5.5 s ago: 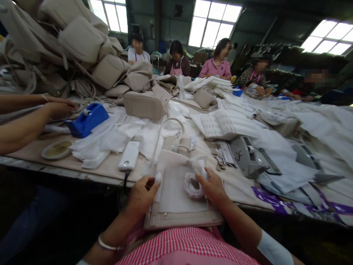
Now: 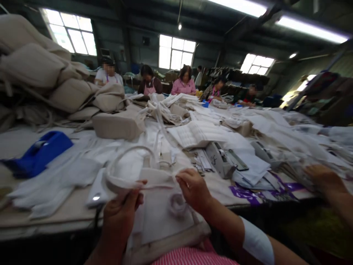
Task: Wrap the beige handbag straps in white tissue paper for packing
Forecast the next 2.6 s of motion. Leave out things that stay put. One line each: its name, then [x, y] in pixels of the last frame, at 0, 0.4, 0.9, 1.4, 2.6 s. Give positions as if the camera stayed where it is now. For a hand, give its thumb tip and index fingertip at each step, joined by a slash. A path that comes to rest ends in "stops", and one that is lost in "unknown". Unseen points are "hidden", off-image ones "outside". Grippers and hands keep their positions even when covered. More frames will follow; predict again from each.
white tissue paper strip: [152, 180] [153, 189] [153, 186] [156, 181] [157, 177]
left hand: [140, 190]/[143, 187] [157, 212]/[165, 210] [152, 199]/[154, 200] [159, 205]/[158, 205] [162, 203]/[162, 210]

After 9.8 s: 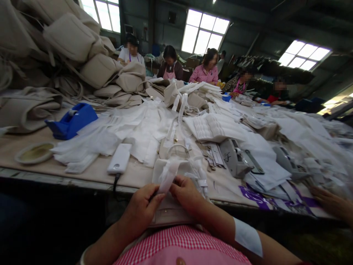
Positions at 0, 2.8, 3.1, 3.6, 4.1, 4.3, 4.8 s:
beige handbag with looped straps: [178, 195] [182, 183] [185, 194] stops
right hand: [167, 186]/[165, 188] [167, 191]/[167, 188] [212, 161]/[209, 156] [213, 157]/[212, 155] [210, 168]/[212, 166] [206, 165]/[207, 164] [214, 158]/[210, 158]

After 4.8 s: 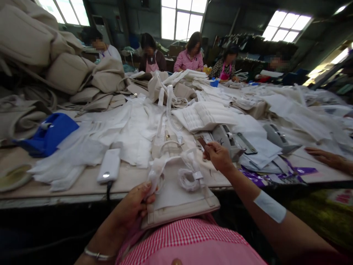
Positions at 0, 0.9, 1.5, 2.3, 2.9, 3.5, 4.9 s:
beige handbag with looped straps: [179, 191] [172, 195] [171, 194] [171, 195] [173, 198] stops
white tissue paper strip: [155, 175] [155, 179] [158, 176] [153, 178] [152, 184] [154, 187] [154, 192]
small flat beige tab: [203, 143] [145, 178] hidden hidden [144, 183] hidden hidden
left hand: [151, 181]/[158, 190] [155, 184]/[157, 195] [155, 183]/[156, 197] [151, 184]/[155, 198] [157, 187]/[156, 205] [160, 187]/[159, 201] [160, 191]/[160, 201]
right hand: [205, 148]/[201, 148] [157, 188]/[155, 185] [157, 186]/[159, 188] [165, 191]/[162, 184] [150, 188]/[151, 192] [155, 183]/[144, 178] [159, 190]/[160, 190]

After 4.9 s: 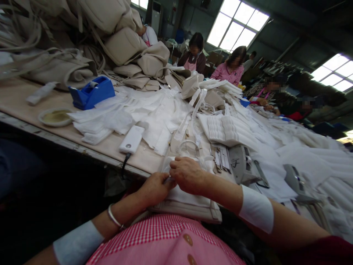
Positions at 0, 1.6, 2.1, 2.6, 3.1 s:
white tissue paper strip: [170, 179] hidden hidden [183, 170] [181, 171]
piece of clear tape: hidden hidden [265, 180] [233, 179] [183, 178]

